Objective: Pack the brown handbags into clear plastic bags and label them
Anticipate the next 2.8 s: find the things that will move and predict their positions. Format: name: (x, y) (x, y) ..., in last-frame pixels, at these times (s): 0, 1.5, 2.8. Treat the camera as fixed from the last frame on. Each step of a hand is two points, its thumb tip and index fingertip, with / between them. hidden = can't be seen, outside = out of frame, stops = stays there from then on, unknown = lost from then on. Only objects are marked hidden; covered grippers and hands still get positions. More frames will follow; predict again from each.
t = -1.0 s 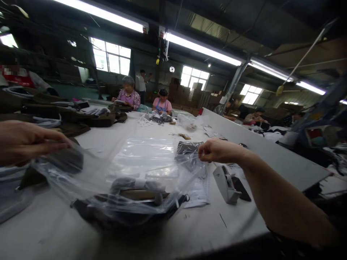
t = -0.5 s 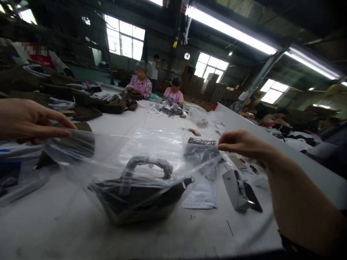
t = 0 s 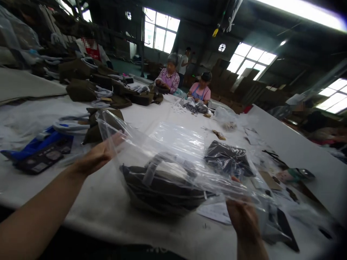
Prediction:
brown handbag in clear plastic bag: (165, 188) (178, 173) (186, 176)
white barcode label sheet: (214, 212) (214, 212) (225, 211)
left hand: (111, 155)/(123, 138) (199, 200)/(196, 201) (216, 213)/(215, 199)

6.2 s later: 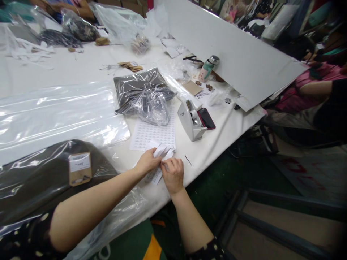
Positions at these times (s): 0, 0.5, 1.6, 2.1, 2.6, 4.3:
brown handbag in clear plastic bag: (54, 182) (54, 182) (54, 182) (54, 182) (54, 182) (59, 204)
white barcode label sheet: (162, 157) (161, 158) (161, 160) (160, 158) (152, 163) hidden
left hand: (161, 159)/(162, 155) (162, 159)/(162, 157) (160, 170)/(158, 148) (155, 170)/(161, 151) (152, 169)/(158, 162) outside
right hand: (162, 164)/(162, 164) (162, 164)/(162, 162) (161, 167)/(160, 166) (163, 166)/(160, 169) (163, 162)/(159, 159) outside

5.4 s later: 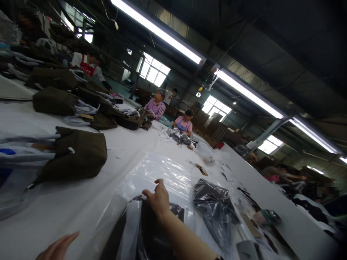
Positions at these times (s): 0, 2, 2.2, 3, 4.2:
brown handbag in clear plastic bag: (144, 231) (160, 204) (158, 217) (147, 229) (141, 222)

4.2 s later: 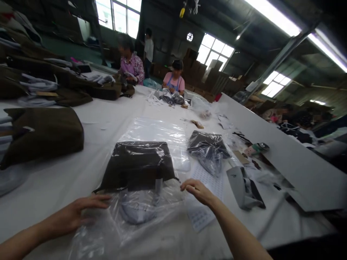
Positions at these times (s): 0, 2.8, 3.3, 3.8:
left hand: (99, 218)/(108, 206) (138, 188)/(136, 177) (138, 188)/(129, 178) (140, 191)/(138, 179)

